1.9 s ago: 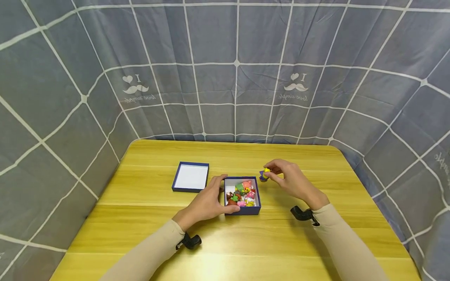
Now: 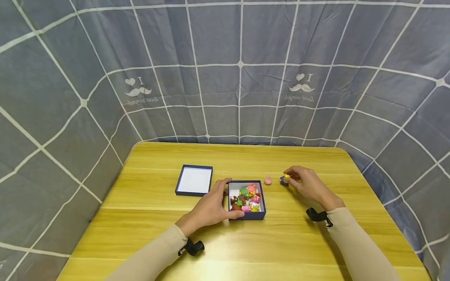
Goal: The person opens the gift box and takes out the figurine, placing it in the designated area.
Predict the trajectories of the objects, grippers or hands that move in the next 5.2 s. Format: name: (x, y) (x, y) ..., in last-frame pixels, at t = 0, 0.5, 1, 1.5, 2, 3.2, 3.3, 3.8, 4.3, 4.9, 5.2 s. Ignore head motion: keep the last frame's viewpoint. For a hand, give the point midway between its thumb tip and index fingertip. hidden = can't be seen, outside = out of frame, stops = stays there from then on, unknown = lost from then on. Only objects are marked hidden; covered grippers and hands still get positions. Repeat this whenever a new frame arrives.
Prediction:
right hand: (283, 177) (282, 179) (282, 178) (281, 179) (279, 178) (263, 185) (260, 186) (250, 191) (240, 198) (238, 205) (238, 206)

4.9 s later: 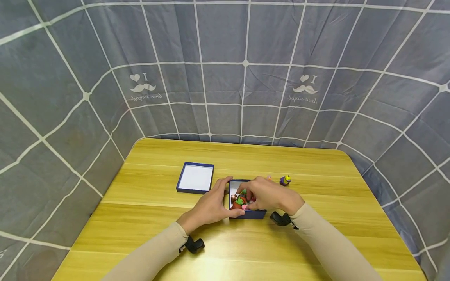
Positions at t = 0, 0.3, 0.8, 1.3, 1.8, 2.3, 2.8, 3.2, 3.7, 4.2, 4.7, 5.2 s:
small bright pink figurine: (245, 207) (245, 207) (246, 206) (247, 202) (248, 197) (248, 195) (251, 193) (254, 192) (258, 190) (263, 190) (269, 189) (277, 190)
right hand: (240, 203) (239, 204) (239, 203) (243, 204) (244, 199) (245, 197) (248, 195) (250, 194) (254, 192) (260, 191) (266, 190) (275, 191)

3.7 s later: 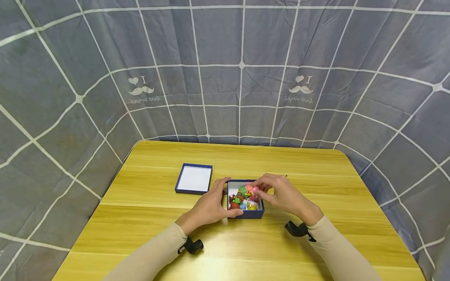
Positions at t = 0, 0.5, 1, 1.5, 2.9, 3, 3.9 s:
small bright pink figurine: (255, 190) (259, 189) (265, 188) (274, 189) (298, 184) (297, 184) (300, 182)
right hand: (251, 192) (257, 190) (263, 189) (272, 190) (296, 184) stops

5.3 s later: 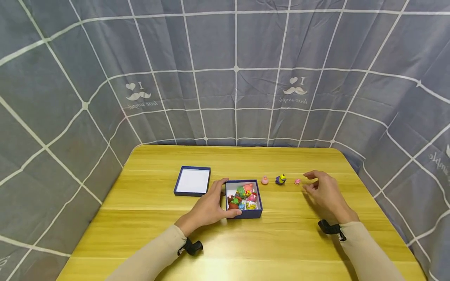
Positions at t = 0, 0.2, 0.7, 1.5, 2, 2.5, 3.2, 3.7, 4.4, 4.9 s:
right hand: (302, 181) (301, 180) (290, 179) (268, 181) (254, 186) (240, 193) (229, 199) (229, 204) (230, 203) (233, 201)

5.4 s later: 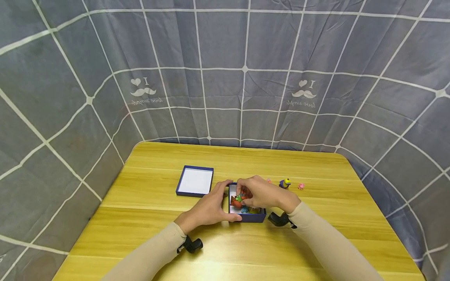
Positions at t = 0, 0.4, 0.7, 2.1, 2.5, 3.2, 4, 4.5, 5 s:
red-brown figurine with green trim: (238, 202) (239, 201) (240, 199) (249, 189) (251, 188) (256, 185) (262, 187) (268, 188) (276, 188)
right hand: (238, 200) (239, 199) (239, 199) (243, 193) (243, 192) (248, 182) (253, 188) (259, 188) (268, 187)

